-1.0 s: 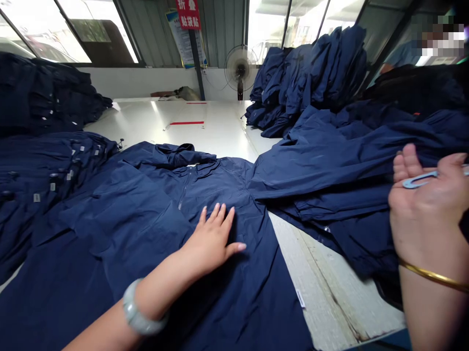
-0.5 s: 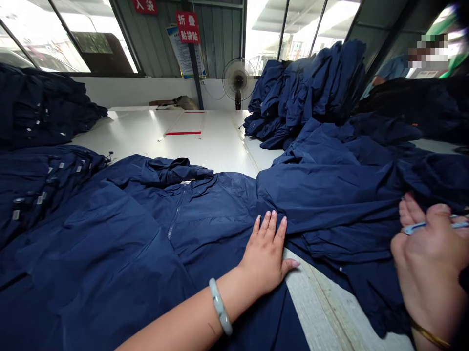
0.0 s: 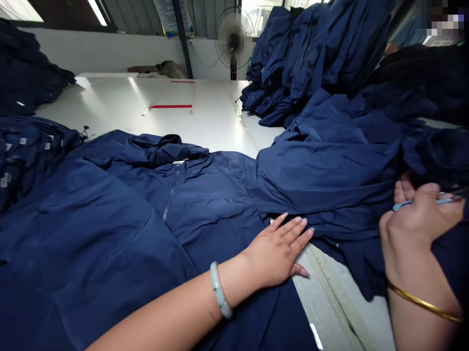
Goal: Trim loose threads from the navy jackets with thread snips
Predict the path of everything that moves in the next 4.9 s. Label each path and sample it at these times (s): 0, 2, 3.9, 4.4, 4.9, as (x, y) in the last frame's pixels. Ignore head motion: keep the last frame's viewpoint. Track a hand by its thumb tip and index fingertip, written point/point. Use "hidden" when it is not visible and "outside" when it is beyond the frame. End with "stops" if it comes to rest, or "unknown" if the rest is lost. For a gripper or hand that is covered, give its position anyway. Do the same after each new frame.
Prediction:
navy zip jacket: (183, 239) (173, 266) (152, 271) (144, 281) (163, 276)
light blue thread snips: (424, 203) (463, 180) (204, 167) (214, 203) (227, 213)
left hand: (317, 281)/(314, 233) outside/(204, 302) unknown
right hand: (425, 184)/(437, 179) (443, 180)/(436, 160) (203, 176)/(205, 169) (222, 201)/(213, 197) (233, 210)/(217, 207)

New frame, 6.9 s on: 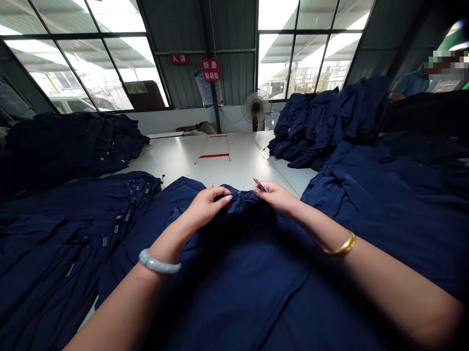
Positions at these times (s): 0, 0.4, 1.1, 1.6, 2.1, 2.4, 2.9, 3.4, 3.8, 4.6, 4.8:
navy zip jacket: (242, 273) (266, 341) (268, 347) (261, 337) (257, 343) (259, 349) (260, 350) (260, 346) stops
light blue thread snips: (260, 185) (289, 246) (288, 248) (279, 258) (267, 280) (267, 279) (267, 280) (265, 275) (265, 273) (271, 262) (279, 257)
left hand: (232, 197)/(230, 200) (236, 254)/(236, 261) (249, 271)/(240, 254) (241, 267)/(239, 255) (240, 270)/(243, 258) (244, 272)/(247, 259) (246, 272)/(247, 258) stops
right hand: (252, 189)/(256, 197) (275, 249)/(275, 252) (273, 250)/(278, 260) (275, 267)/(268, 250) (266, 286)/(268, 278) (267, 286)/(268, 278) (266, 286)/(267, 280) (264, 280)/(266, 278) (263, 278)/(265, 277) (268, 266)/(269, 265) (265, 268)/(266, 257)

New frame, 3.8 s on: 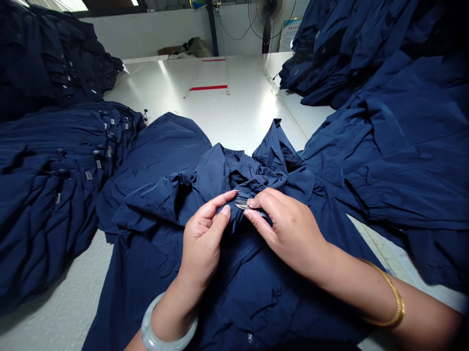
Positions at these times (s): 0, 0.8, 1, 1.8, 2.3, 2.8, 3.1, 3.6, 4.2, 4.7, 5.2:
light blue thread snips: (251, 208) (260, 198) (270, 193) (261, 204) (259, 211) (256, 208) (265, 195) (256, 212) (253, 208) (250, 210) (248, 211)
left hand: (230, 207)/(233, 193) (230, 206)/(231, 190) (230, 206)/(232, 190) (253, 221)/(246, 201) (250, 221)/(242, 203) (250, 222)/(241, 212) (248, 222)/(237, 211) (241, 216)/(241, 213) (228, 208)/(228, 201) (236, 213)/(231, 201) (235, 213)/(229, 201)
right hand: (249, 212)/(252, 211) (255, 201)/(257, 201) (251, 203)/(255, 193) (248, 206)/(255, 215) (251, 214)/(250, 219) (250, 214)/(252, 220) (250, 203)/(255, 212) (248, 217)/(251, 221) (252, 212)/(251, 204) (248, 219)/(250, 206) (247, 218)/(252, 215)

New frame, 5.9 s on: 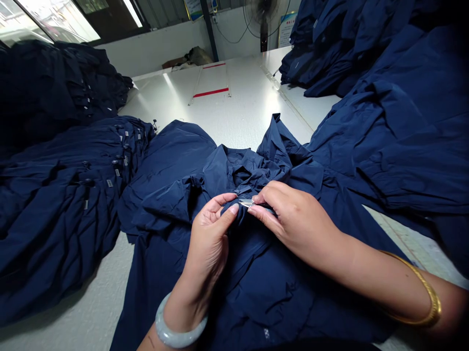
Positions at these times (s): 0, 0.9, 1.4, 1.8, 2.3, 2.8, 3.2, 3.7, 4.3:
light blue thread snips: (253, 204) (256, 197) (254, 202) (253, 201) (263, 194) (264, 195) (269, 187) (266, 189) (263, 205)
left hand: (240, 206)/(234, 195) (240, 204)/(233, 194) (239, 204)/(231, 195) (238, 205)/(231, 194) (235, 203)/(233, 192) (240, 206)/(237, 201) (234, 200)/(235, 195) (255, 219)/(253, 202) (253, 218)/(251, 195)
right hand: (252, 209)/(258, 207) (256, 200)/(259, 201) (253, 207)/(259, 206) (252, 206)/(257, 206) (257, 195)/(257, 191) (253, 199)/(255, 199) (252, 192)/(259, 208) (250, 193)/(263, 205) (255, 209)/(257, 217)

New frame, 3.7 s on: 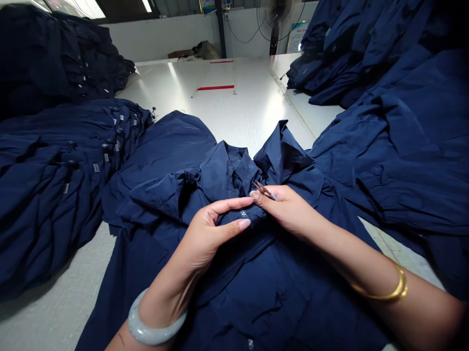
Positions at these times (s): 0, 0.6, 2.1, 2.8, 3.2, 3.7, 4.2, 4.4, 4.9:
light blue thread snips: (265, 191) (261, 208) (248, 205) (245, 203) (246, 204) (246, 203) (247, 203) (252, 194) (266, 194)
left hand: (252, 221)/(251, 203) (249, 220)/(249, 196) (236, 209)/(227, 184) (236, 208)/(228, 183) (237, 209)/(228, 183) (237, 208)/(228, 183) (237, 209)/(229, 184) (237, 208)/(228, 183) (239, 206)/(233, 183)
right hand: (249, 193)/(260, 207) (252, 211)/(254, 219) (250, 211)/(243, 197) (252, 211)/(243, 193) (252, 210)/(241, 194) (250, 209)/(241, 195) (251, 207)/(242, 196) (256, 199)/(245, 192) (249, 197)/(255, 205)

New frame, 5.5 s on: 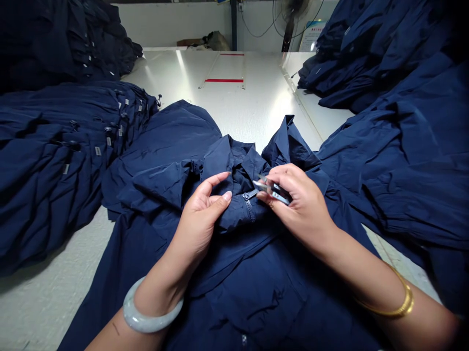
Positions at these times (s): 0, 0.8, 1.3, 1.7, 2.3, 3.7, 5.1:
navy zip jacket: (240, 258) (238, 263) (237, 267) (238, 264) (237, 267) (241, 261) (247, 264)
light blue thread snips: (272, 192) (254, 206) (286, 191) (295, 199) (255, 214) (280, 205) (273, 220)
left hand: (234, 192)/(230, 174) (249, 207)/(250, 195) (253, 210)/(246, 197) (246, 203)/(241, 195) (243, 209)/(238, 196) (255, 209)/(253, 200) (243, 214)/(255, 200)
right hand: (263, 194)/(260, 189) (259, 212)/(254, 212) (268, 194)/(271, 202) (274, 201)/(274, 208) (255, 218)/(250, 215) (272, 206)/(272, 199) (267, 219)/(265, 220)

